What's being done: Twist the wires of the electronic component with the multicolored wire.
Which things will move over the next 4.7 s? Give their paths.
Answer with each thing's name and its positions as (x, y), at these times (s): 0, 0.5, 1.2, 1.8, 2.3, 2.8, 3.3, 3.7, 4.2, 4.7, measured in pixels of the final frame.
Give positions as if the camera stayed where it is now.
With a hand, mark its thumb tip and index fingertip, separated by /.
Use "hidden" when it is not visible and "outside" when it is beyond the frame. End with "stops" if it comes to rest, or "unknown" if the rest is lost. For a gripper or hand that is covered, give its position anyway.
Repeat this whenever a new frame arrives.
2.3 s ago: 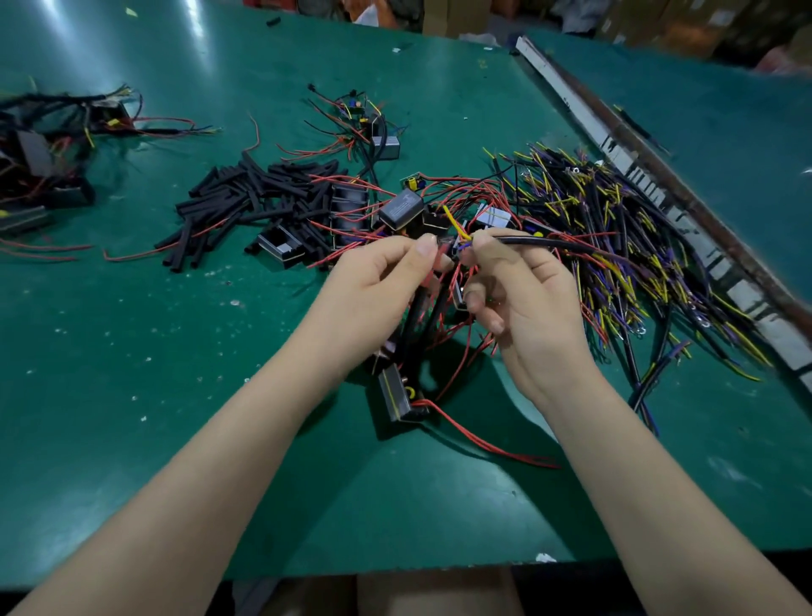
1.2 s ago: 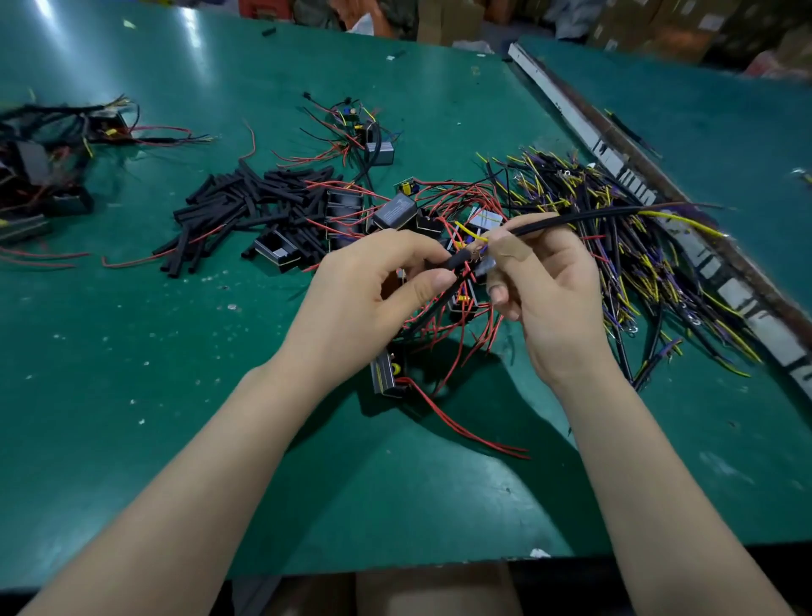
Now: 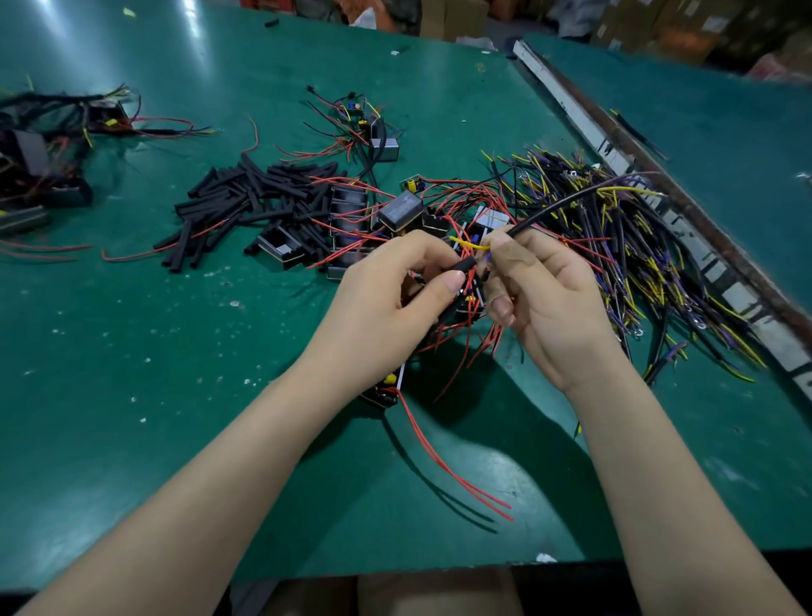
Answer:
black electronic module with red wires: (384, 386) (389, 385) (380, 398) (375, 398) (370, 397) (370, 390) (372, 373) hidden hidden hidden
black cable with yellow and purple wires: (556, 206) (551, 210) (556, 198) (553, 201) (557, 213) (558, 213) (565, 221) (569, 225) (577, 231) (581, 228)
left hand: (462, 273)/(470, 271) (467, 271)/(475, 263) (446, 260)/(445, 259) (449, 258)/(453, 254) (456, 259)/(467, 256) (449, 255)/(455, 267) (409, 244)/(435, 237) (444, 326)/(424, 298) (435, 310)/(431, 287) (429, 289)/(431, 266)
right hand: (490, 239)/(486, 261) (489, 239)/(485, 261) (482, 238)/(469, 248) (479, 242)/(466, 256) (495, 227)/(463, 242) (491, 231)/(462, 243) (496, 228)/(469, 238) (503, 225)/(486, 239) (491, 233)/(493, 248) (497, 234)/(496, 235)

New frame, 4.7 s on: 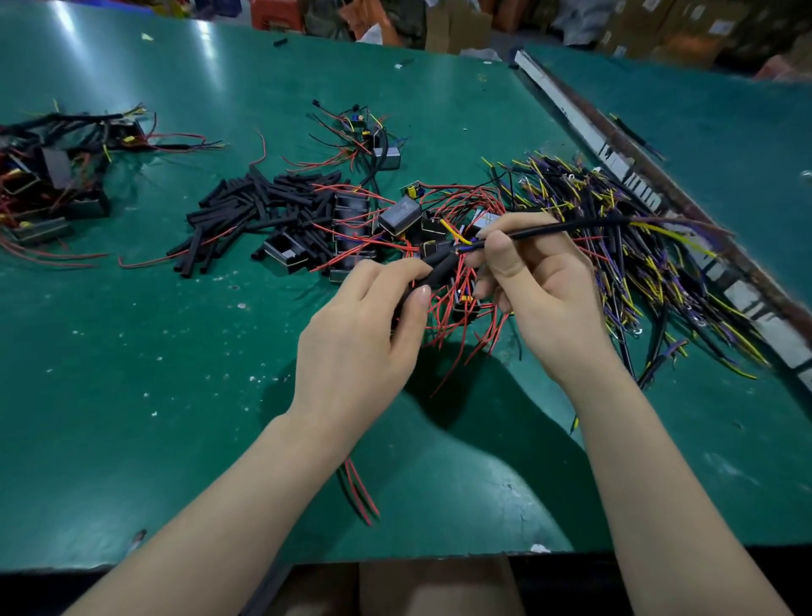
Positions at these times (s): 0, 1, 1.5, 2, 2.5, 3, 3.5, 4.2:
black cable with yellow and purple wires: (568, 225) (555, 209) (541, 223) (531, 231) (521, 244) (528, 223) (540, 239) (538, 260)
left hand: (423, 287)/(426, 265) (419, 278)/(430, 285) (413, 274)/(420, 275) (424, 288)/(425, 288) (409, 280)/(411, 280) (419, 272)/(423, 269) (425, 272)/(431, 269) (419, 274)/(424, 268)
right hand: (488, 233)/(486, 233) (470, 244)/(474, 249) (450, 262)/(461, 251) (445, 260)/(456, 254) (439, 264)/(450, 260) (444, 254)/(449, 253) (451, 255)/(450, 254) (442, 266)/(445, 262)

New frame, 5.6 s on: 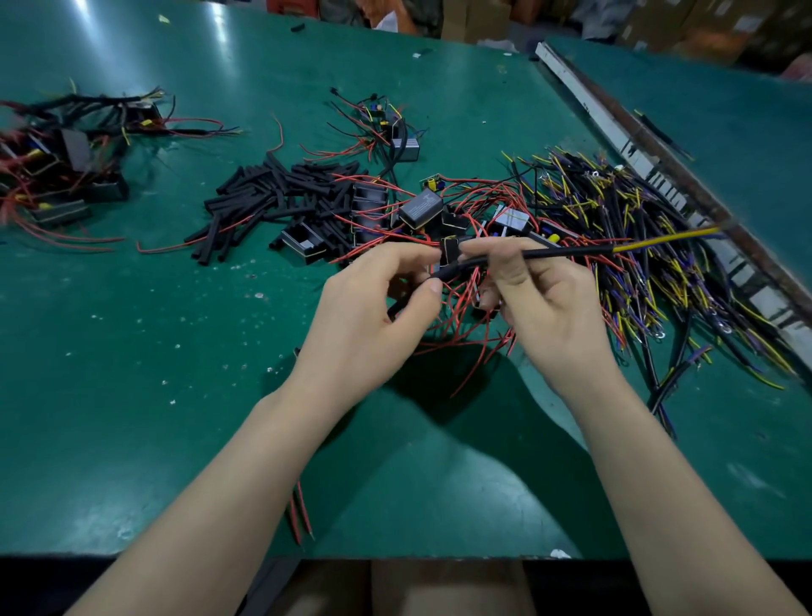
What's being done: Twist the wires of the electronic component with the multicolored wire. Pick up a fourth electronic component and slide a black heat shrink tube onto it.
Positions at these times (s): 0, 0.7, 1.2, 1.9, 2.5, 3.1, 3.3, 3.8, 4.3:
black electronic module with red wires: hidden hidden (373, 395) (250, 368) (30, 245) outside (14, 92) outside outside
black cable with yellow and purple wires: (561, 251) (562, 233) (561, 221) (416, 20) (54, 40) outside outside (149, 142) (156, 128)
left hand: (434, 279)/(441, 255) (434, 265)/(439, 260) (428, 246)/(462, 303) (234, 61)/(350, 159) outside/(14, 55) outside outside (44, 125)/(86, 115) (77, 114)/(119, 98)
right hand: (496, 236)/(462, 245) (491, 236)/(496, 222) (525, 223)/(529, 196) (334, 34)/(349, 17) (222, 248)/(209, 242) (205, 312)/(193, 291) (205, 314)/(192, 300) (208, 315)/(198, 314) (223, 298)/(205, 295)

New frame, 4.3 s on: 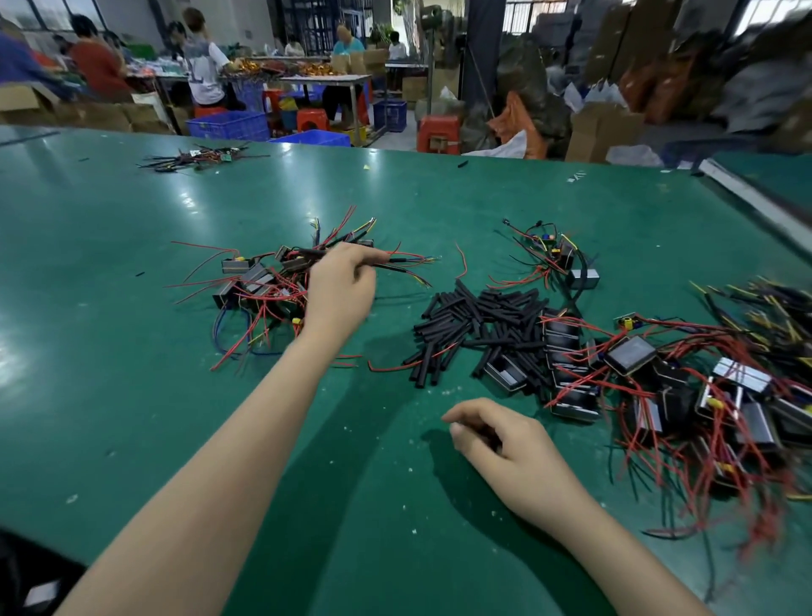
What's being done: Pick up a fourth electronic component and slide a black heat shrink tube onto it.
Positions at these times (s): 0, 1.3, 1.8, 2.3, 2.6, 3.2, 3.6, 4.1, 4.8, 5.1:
small circuit board with red and black wires: (628, 323) (628, 323) (639, 304) (651, 283) (659, 271) outside outside (721, 285) (706, 311) outside
left hand: (358, 268)/(383, 255) (648, 390)/(653, 374) (657, 303)/(672, 296) (634, 312)/(638, 296) (659, 277)/(664, 260) outside outside (730, 297)/(754, 279) (695, 266)/(803, 283) outside
right hand: (451, 429)/(443, 428) (700, 410)/(696, 388) (706, 426)/(702, 381) (719, 410)/(717, 372) (716, 412)/(718, 372) outside outside outside outside outside

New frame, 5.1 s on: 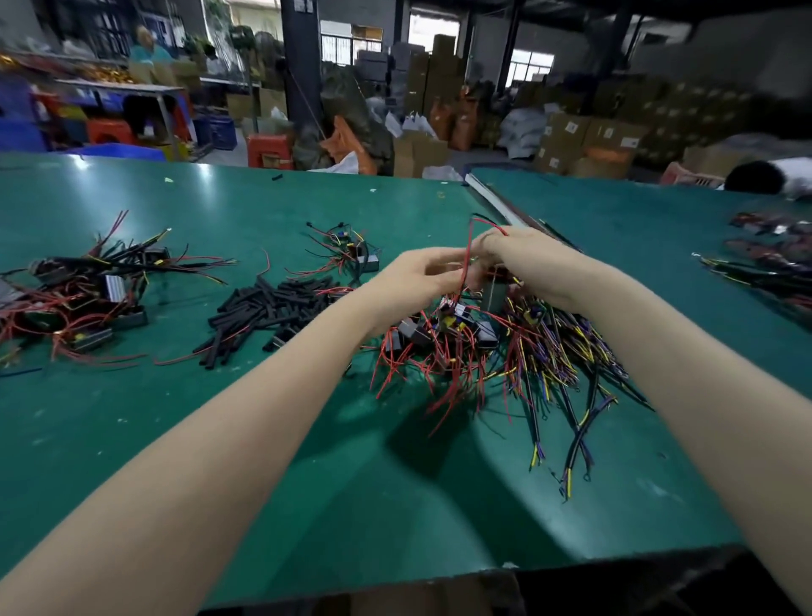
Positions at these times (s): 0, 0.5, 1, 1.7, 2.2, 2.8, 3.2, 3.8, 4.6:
small circuit board with red and black wires: (459, 295) (448, 338) (476, 321) (436, 344) (372, 326) (403, 332) (386, 344) (383, 350) (382, 357)
black rectangular component housing: (287, 336) (287, 336) (287, 336) (287, 336) (287, 336) (292, 341) (295, 344) (364, 347) (372, 358)
gray electronic module with red wires: (496, 292) (511, 304) (567, 314) (531, 366) (416, 309) stops
left hand: (472, 277)/(480, 263) (499, 310)/(505, 324) (460, 202)/(474, 235) (445, 331)/(455, 317) (381, 334)/(387, 319) (305, 300)/(295, 303) (307, 349)/(277, 325) (370, 376)/(363, 327) (378, 383)/(386, 327)
right hand: (473, 247)/(464, 261) (509, 210)/(515, 213) (548, 220)/(532, 219) (492, 279)/(480, 282) (441, 300)/(463, 286) (412, 327)/(407, 327) (396, 343)/(395, 338) (390, 346)/(390, 345) (385, 355)/(387, 348)

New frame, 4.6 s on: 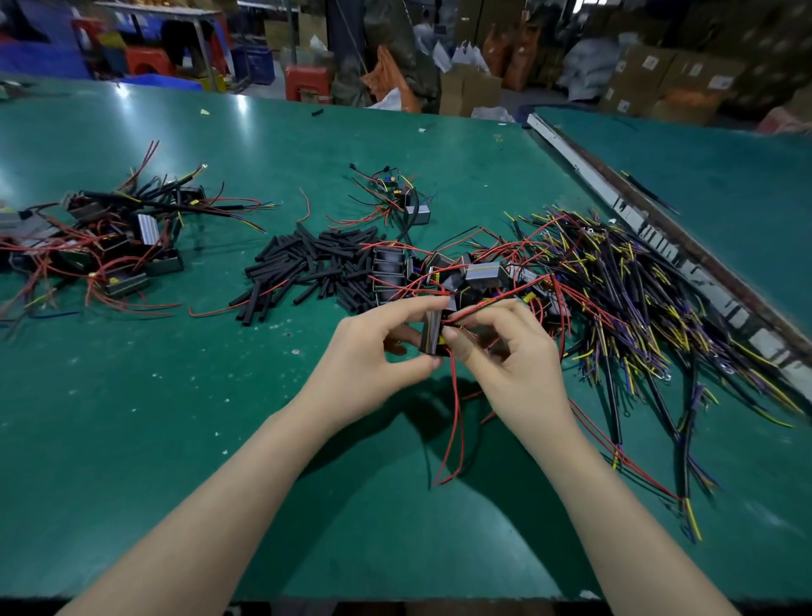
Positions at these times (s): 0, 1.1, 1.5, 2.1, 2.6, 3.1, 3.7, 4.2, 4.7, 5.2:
small circuit board with red and black wires: (444, 333) (460, 333) (457, 336) (452, 339) (451, 340) (437, 313) (422, 422) (447, 423) (356, 342) (303, 370)
black rectangular component housing: (431, 331) (457, 325) (454, 330) (449, 333) (448, 334) (432, 309) (415, 428) (443, 430) (341, 352) (287, 381)
left hand: (436, 360)/(454, 298) (452, 344)/(459, 306) (450, 350)/(458, 308) (446, 359)/(446, 330) (449, 359)/(441, 334) (435, 325)/(428, 304) (442, 332)/(443, 327) (407, 310)/(413, 328) (295, 238)/(312, 235) (292, 284)/(318, 291)
right hand: (446, 329)/(451, 322) (447, 346)/(443, 327) (446, 335)/(444, 328) (444, 337)/(435, 324) (442, 336)/(432, 338) (463, 309)/(439, 305) (441, 331)/(440, 347) (429, 316)/(424, 327) (440, 274)/(433, 272) (356, 324)/(364, 312)

